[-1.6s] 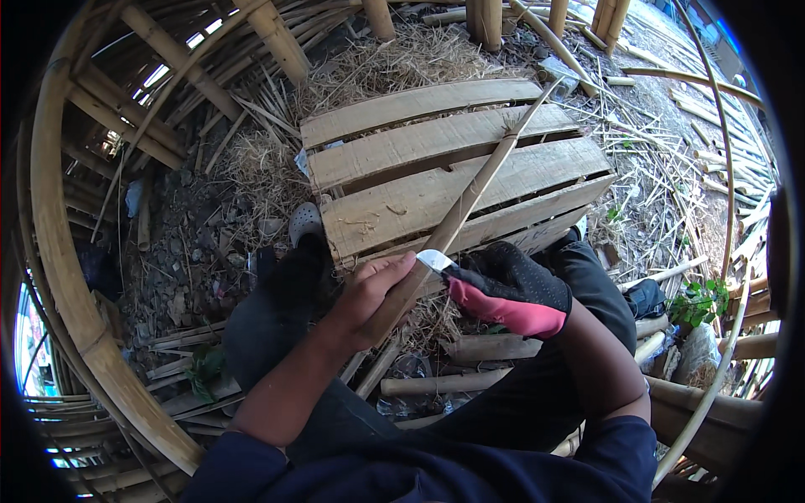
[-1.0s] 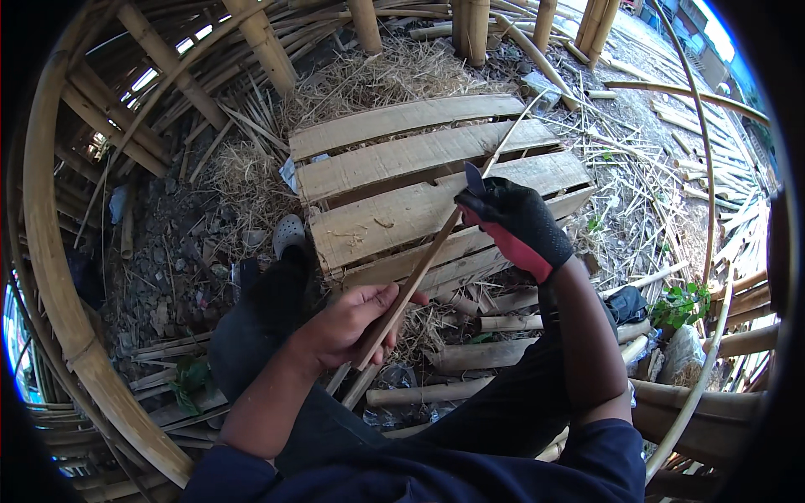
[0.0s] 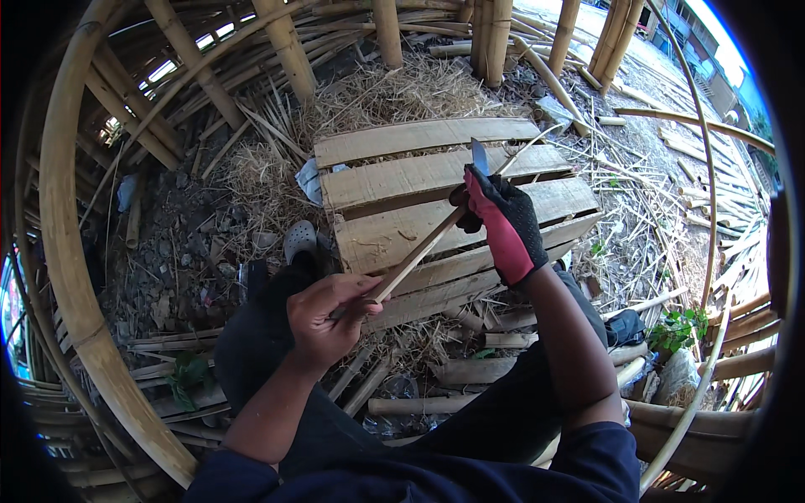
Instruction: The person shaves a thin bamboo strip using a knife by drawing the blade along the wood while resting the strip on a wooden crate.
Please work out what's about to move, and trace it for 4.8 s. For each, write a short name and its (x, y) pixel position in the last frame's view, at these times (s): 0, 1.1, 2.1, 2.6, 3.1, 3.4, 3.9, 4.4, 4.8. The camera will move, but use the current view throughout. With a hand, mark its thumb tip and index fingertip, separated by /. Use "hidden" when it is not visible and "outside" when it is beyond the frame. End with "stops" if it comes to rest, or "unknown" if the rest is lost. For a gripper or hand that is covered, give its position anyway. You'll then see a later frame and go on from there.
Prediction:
thin bamboo strip: (455, 216) (461, 250) (457, 241) (467, 231) (468, 231) (464, 227) (466, 223) (464, 228) (473, 233)
small knife: (481, 163) (473, 200) (468, 213) (432, 292) (431, 318) (421, 311) (439, 279) (523, 176) (518, 178)
left hand: (375, 293)/(377, 277) (375, 271)/(379, 274) (394, 294)/(429, 313) (406, 319)/(420, 313) (415, 322)/(418, 333) (414, 320)/(413, 340) (414, 324)/(410, 329) (406, 313)/(407, 325) (424, 316)/(443, 328)
right hand: (469, 170)/(461, 192) (469, 212)/(462, 225) (459, 223)/(461, 232) (455, 306)/(440, 295) (459, 322)/(462, 314) (453, 314)/(446, 304) (470, 287)/(467, 279) (531, 177)/(534, 179) (532, 184)/(537, 184)

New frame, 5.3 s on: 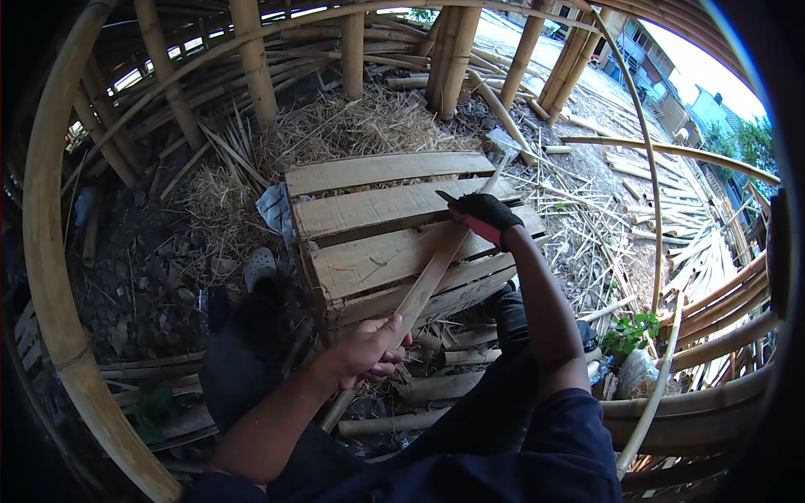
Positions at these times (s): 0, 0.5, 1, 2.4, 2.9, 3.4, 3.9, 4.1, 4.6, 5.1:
thin bamboo strip: (444, 257) (454, 252) (428, 278) (436, 247) (436, 245) (428, 248) (433, 243) (427, 250) (420, 252) (420, 252)
small knife: (452, 201) (527, 179) (394, 253) (465, 209) (448, 213) (442, 225) (404, 258) (441, 229) (433, 232) (433, 233)
left hand: (402, 312)/(411, 339) (391, 321)/(400, 347) (392, 321)/(402, 345) (362, 309)/(396, 325) (361, 314)/(391, 328) (357, 316)/(389, 328) (356, 322)/(386, 328) (357, 323)/(389, 329) (353, 325)/(387, 330) (348, 328)/(384, 334)
right hand: (459, 208)/(462, 208) (520, 176)/(514, 185) (408, 245)/(431, 255) (471, 221)/(466, 221) (449, 208)/(461, 232) (441, 220)/(452, 244) (413, 249)/(423, 270) (440, 230)/(448, 239) (429, 231)/(432, 254) (432, 234)/(445, 260)

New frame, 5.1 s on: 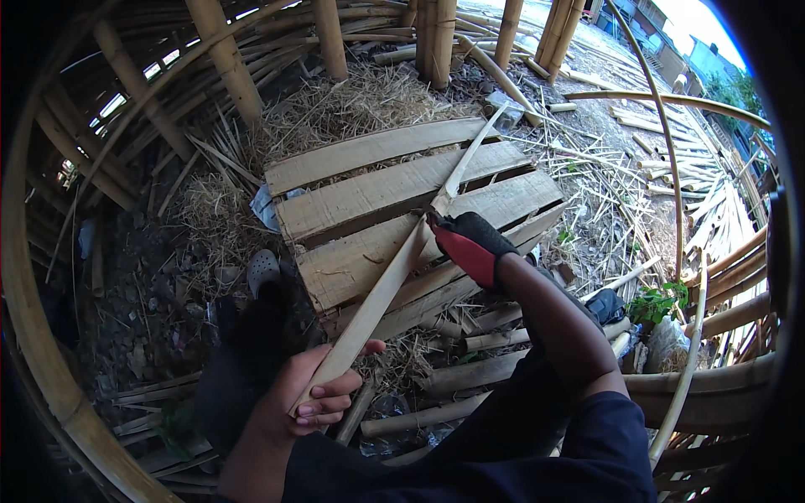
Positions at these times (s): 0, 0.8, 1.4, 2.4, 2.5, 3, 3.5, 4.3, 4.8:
thin bamboo strip: (414, 246) (455, 248) (455, 244) (452, 248) (455, 239) (454, 236) (457, 235) (456, 236) (462, 232)
small knife: (431, 218) (470, 213) (467, 207) (459, 214) (411, 262) (425, 247) (434, 245) (424, 257) (443, 236)
left hand: (338, 346)/(381, 349) (353, 344)/(392, 352) (348, 338)/(386, 347) (352, 347)/(390, 347) (354, 348)/(392, 347) (352, 353)/(392, 351) (351, 351)/(391, 351) (369, 341)/(404, 342) (372, 338)/(408, 340)
right hand: (429, 220)/(449, 247) (480, 215)/(484, 221) (465, 207)/(477, 226) (443, 225)/(458, 248) (423, 253)/(439, 273) (427, 258)/(444, 278) (421, 265)/(434, 281) (423, 264)/(442, 286) (431, 261)/(446, 278)

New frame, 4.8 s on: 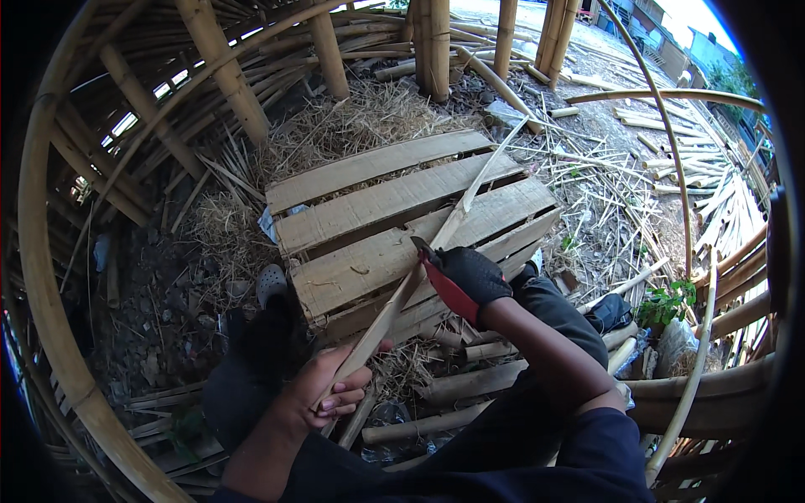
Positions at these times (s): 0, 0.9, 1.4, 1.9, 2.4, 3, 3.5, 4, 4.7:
thin bamboo strip: (438, 243) (433, 245) (437, 236) (434, 242) (427, 243) (428, 246) (423, 246) (425, 243) (414, 250)
small knife: (423, 248) (446, 229) (426, 243) (396, 287) (404, 269) (398, 282) (413, 251) (412, 246) (425, 232)
left hand: (354, 342)/(388, 345) (364, 304)/(394, 304) (382, 297)/(409, 293) (385, 299)/(409, 297) (380, 298)/(404, 298) (378, 301)/(398, 309) (374, 309)/(401, 302) (374, 318)/(401, 307) (364, 316)/(392, 311)
right hand: (410, 271)/(429, 288) (430, 253)/(443, 273) (429, 246)/(452, 263) (418, 285)/(437, 290) (413, 271)/(434, 280) (416, 276)/(430, 282) (420, 269)/(433, 277) (419, 262)/(432, 271) (414, 262)/(429, 273)

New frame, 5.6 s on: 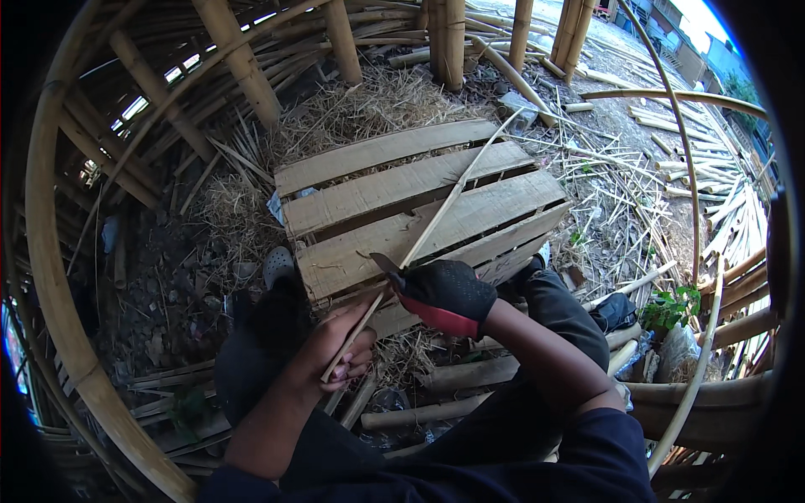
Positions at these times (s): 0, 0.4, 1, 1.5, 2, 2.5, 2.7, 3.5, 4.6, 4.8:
small knife: (389, 268) (429, 225) (408, 255) (396, 274) (412, 238) (373, 301) (389, 261) (420, 226) (375, 299) (411, 244)
left hand: (363, 301)/(389, 300) (368, 299)/(393, 299) (374, 303)/(395, 293) (373, 304)/(394, 294) (373, 297)/(396, 291) (368, 300)/(389, 301) (371, 299)/(393, 302) (368, 300)/(391, 303) (381, 302)/(398, 302) (377, 301)/(397, 296)
right hand: (394, 272)/(414, 282) (420, 241)/(441, 261) (396, 284)/(406, 261) (398, 297)/(374, 264) (413, 261)/(405, 230) (382, 304)/(362, 274) (402, 269)/(387, 242) (420, 250)/(413, 226) (399, 303)/(375, 277) (409, 288)/(385, 267)

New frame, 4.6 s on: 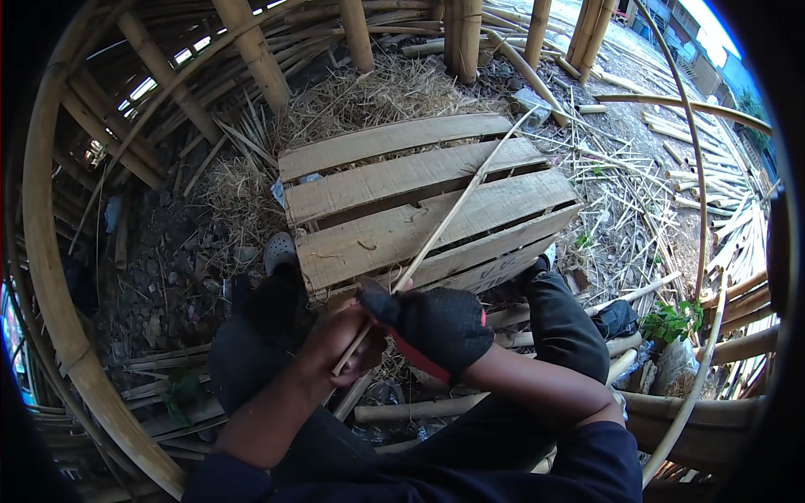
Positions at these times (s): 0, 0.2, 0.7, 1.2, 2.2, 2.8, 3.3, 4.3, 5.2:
thin bamboo strip: (429, 245) (433, 231) (448, 226) (455, 224) (436, 222) (395, 223) (402, 218) (398, 226) (397, 233)
small knife: (374, 294) (415, 238) (428, 231) (436, 229) (461, 185) (437, 197) (386, 234) (371, 254) (378, 245)
left hand: (380, 297)/(398, 299) (377, 296)/(397, 292) (396, 286)/(417, 284) (402, 277)/(423, 284) (362, 295)/(393, 291) (322, 306)/(351, 303) (320, 304)/(349, 302) (315, 303)/(345, 305) (322, 310)/(347, 315)
right hand: (399, 300)/(375, 271) (410, 284)/(387, 261) (429, 268)/(410, 240) (425, 281)/(404, 250) (459, 198)/(474, 213) (428, 188)/(455, 220) (390, 233)/(420, 263) (379, 248)/(406, 266) (388, 241)/(406, 250)

